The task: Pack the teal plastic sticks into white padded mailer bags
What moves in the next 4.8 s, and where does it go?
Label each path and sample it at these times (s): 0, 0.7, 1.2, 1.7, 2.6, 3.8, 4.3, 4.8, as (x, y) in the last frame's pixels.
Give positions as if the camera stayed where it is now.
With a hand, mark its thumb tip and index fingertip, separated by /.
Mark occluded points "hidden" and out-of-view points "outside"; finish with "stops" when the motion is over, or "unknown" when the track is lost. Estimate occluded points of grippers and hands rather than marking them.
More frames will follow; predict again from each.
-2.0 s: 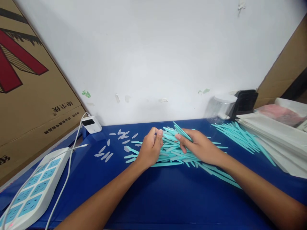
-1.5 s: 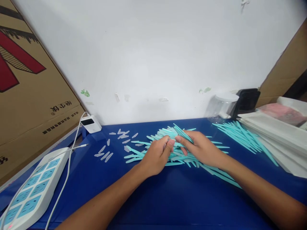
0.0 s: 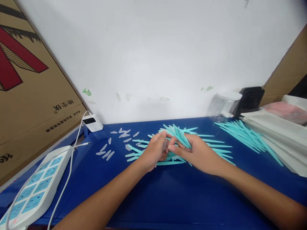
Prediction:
bunch of teal plastic sticks: (181, 137) (194, 126) (185, 126) (188, 127) (189, 128) (192, 124) (186, 127) (185, 128)
handful of small clear plastic caps: (165, 145) hidden hidden hidden hidden (150, 135) (155, 137) (155, 136)
left hand: (169, 128)/(170, 140) (171, 131)/(173, 142) (162, 129)/(162, 137) (158, 128)/(158, 132) (157, 128)/(156, 135) (154, 130)/(158, 129) (161, 131)/(162, 129) (166, 127)/(165, 133)
right hand: (169, 148)/(173, 151) (178, 134)/(179, 134) (182, 129)/(189, 138) (183, 128)/(189, 139) (181, 132)/(186, 136) (187, 124)/(186, 130) (183, 130)/(187, 135) (182, 131)/(188, 139)

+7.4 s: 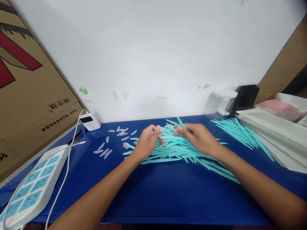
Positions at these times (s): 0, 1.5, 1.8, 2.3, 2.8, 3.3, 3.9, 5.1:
bunch of teal plastic sticks: (182, 125) (180, 132) (177, 137) (178, 133) (179, 132) (191, 116) hidden (186, 126)
left hand: (161, 126)/(160, 134) (157, 122)/(155, 132) (158, 121)/(156, 132) (157, 123)/(158, 131) (163, 129)/(160, 136) (150, 122)/(155, 127) (148, 129)/(148, 129) (171, 129)/(171, 137)
right hand: (178, 128)/(179, 136) (177, 133)/(184, 138) (174, 144)/(183, 146) (175, 138)/(183, 142) (176, 135)/(182, 143) (187, 119)/(183, 125) (172, 140)/(169, 144) (171, 134)/(178, 140)

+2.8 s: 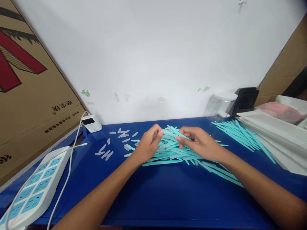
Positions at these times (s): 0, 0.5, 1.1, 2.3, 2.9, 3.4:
bunch of teal plastic sticks: (179, 135) (191, 118) hidden (186, 128) (184, 126) hidden
left hand: (164, 131)/(161, 138) (150, 124)/(155, 130) (149, 131)/(149, 132) (172, 132)/(172, 139) (163, 133)/(161, 140) (162, 136)/(159, 140)
right hand: (176, 138)/(182, 145) (187, 121)/(184, 127) (172, 143)/(170, 147) (171, 136)/(178, 142) (181, 127)/(181, 131) (181, 131)/(180, 133)

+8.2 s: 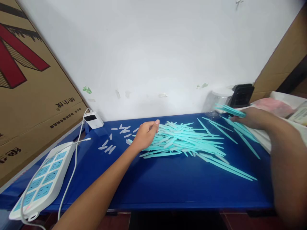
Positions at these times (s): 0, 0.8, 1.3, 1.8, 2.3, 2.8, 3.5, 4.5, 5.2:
bunch of teal plastic sticks: hidden (209, 113) (210, 119) (206, 109) (187, 120) (189, 119) (189, 119) (191, 120) (192, 113)
handful of small clear plastic caps: hidden hidden (148, 129) (150, 129) (153, 129) (152, 128) (150, 126) (157, 129) hidden
left hand: (159, 121)/(156, 133) (161, 122)/(157, 134) (153, 124)/(155, 127) (161, 121)/(165, 130) (157, 121)/(153, 131) (162, 125)/(160, 129) (160, 121)/(161, 124) (168, 126)/(163, 132) (161, 126)/(163, 124)

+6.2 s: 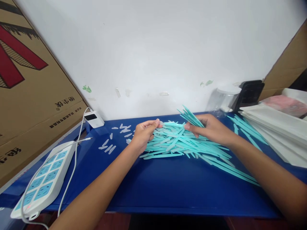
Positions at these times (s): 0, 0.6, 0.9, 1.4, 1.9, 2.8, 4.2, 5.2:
left hand: (160, 120)/(162, 125) (166, 126)/(165, 122) (171, 133)/(170, 130) (154, 125)/(158, 123) (165, 122)/(166, 132) (167, 124)/(166, 134) (161, 120)/(161, 125) (168, 124)/(163, 135)
right hand: (184, 127)/(197, 135) (186, 127)/(195, 133) (184, 133)/(193, 137) (187, 121)/(192, 125) (185, 124)/(193, 133) (184, 129)/(192, 136) (187, 122)/(191, 127) (187, 122)/(195, 130)

